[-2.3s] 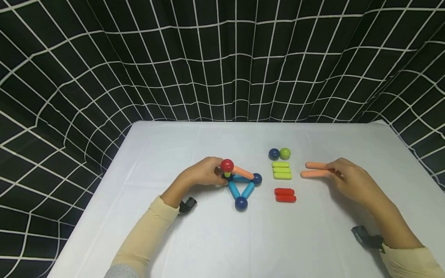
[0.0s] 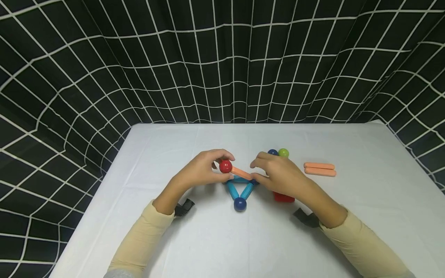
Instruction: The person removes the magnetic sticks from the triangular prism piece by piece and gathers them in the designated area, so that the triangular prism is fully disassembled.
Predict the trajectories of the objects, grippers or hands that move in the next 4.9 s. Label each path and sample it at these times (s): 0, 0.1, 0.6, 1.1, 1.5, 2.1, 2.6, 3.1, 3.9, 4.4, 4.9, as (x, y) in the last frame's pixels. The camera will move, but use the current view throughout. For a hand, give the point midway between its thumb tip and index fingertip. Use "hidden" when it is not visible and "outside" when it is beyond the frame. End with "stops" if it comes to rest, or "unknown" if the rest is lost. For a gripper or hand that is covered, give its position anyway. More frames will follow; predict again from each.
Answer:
long orange magnetic stick: (241, 174) (240, 173) (238, 173) (240, 176) (248, 165) (250, 164) (251, 166) (256, 164) (272, 170) (293, 174) (312, 175)
right hand: (255, 172) (247, 172) (236, 175) (240, 171) (248, 162) (249, 159) (249, 157) (252, 164) (272, 173) (292, 176) (310, 176)

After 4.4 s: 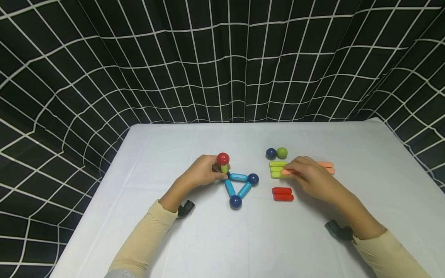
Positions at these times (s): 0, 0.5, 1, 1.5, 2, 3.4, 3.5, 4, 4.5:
long orange magnetic stick: (291, 173) (310, 174) (318, 176) (317, 176) (318, 176) (323, 175) stops
right hand: (291, 174) (309, 175) (315, 178) (319, 181) (321, 178) (237, 159) (231, 162) (225, 167) (225, 167)

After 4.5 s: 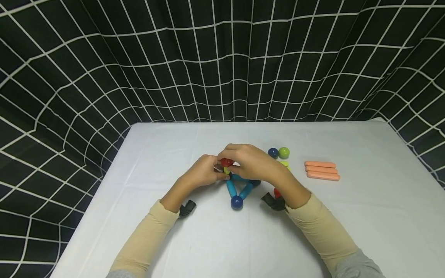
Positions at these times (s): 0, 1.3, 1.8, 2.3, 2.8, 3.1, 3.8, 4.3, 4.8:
red magnetic ball: (227, 161) (257, 134) (258, 146) (260, 149) stops
right hand: (227, 167) (258, 136) (259, 149) (260, 151) (260, 152) (259, 152) (259, 151) (247, 153) (229, 169)

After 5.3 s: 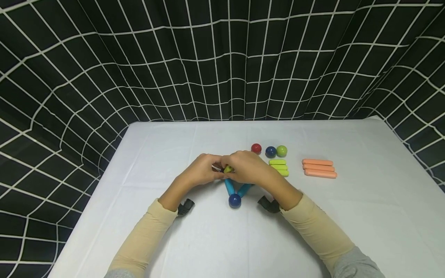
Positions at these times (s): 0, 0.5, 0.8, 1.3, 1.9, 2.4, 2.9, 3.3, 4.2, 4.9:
short lime green magnetic stick: (227, 169) (228, 171) (230, 165) (240, 166) (259, 174) (270, 175) (278, 178) stops
pair of short red magnetic sticks: (281, 193) (281, 193) (281, 193) (281, 193) (281, 193) (281, 193) (281, 193) (281, 193) (281, 187) (286, 183)
right hand: (228, 174) (229, 176) (231, 170) (244, 172) (265, 178) (276, 178) (283, 181) (284, 182) (284, 193) (266, 184)

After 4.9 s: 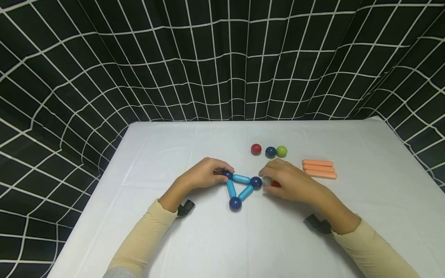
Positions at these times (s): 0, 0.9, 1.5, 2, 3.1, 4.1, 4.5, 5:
dark blue magnetic ball: (256, 183) hidden hidden hidden (258, 184) (251, 162) (246, 155) (244, 151)
dark blue magnetic ball: (235, 204) (226, 208) (220, 212) stops
left hand: (236, 177) (247, 195) stops
right hand: (266, 185) (249, 198) (250, 197) (249, 197) (254, 190) (251, 167) (245, 159) (244, 154)

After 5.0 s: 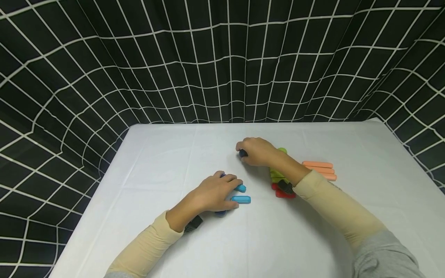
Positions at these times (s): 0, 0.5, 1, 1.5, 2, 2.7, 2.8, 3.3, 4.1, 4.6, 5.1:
short light blue magnetic stick: (241, 199) (240, 200) (241, 199) (240, 200) (242, 199) (250, 203) (256, 204) (282, 204) (286, 202) (286, 202) hidden
dark blue magnetic ball: (223, 175) (223, 175) (223, 175) (223, 175) (224, 175) (223, 176) (224, 176) (224, 176) (223, 177) (226, 181) (232, 182)
left hand: (245, 194) (245, 194) (245, 194) (245, 194) (246, 194) (247, 198) (246, 198) (246, 197) (246, 197) (235, 188) (237, 183)
right hand: (244, 156) (245, 158) (246, 154) (249, 167) (256, 198) (262, 206) (267, 207) (295, 211) (301, 216) (292, 229) (267, 215)

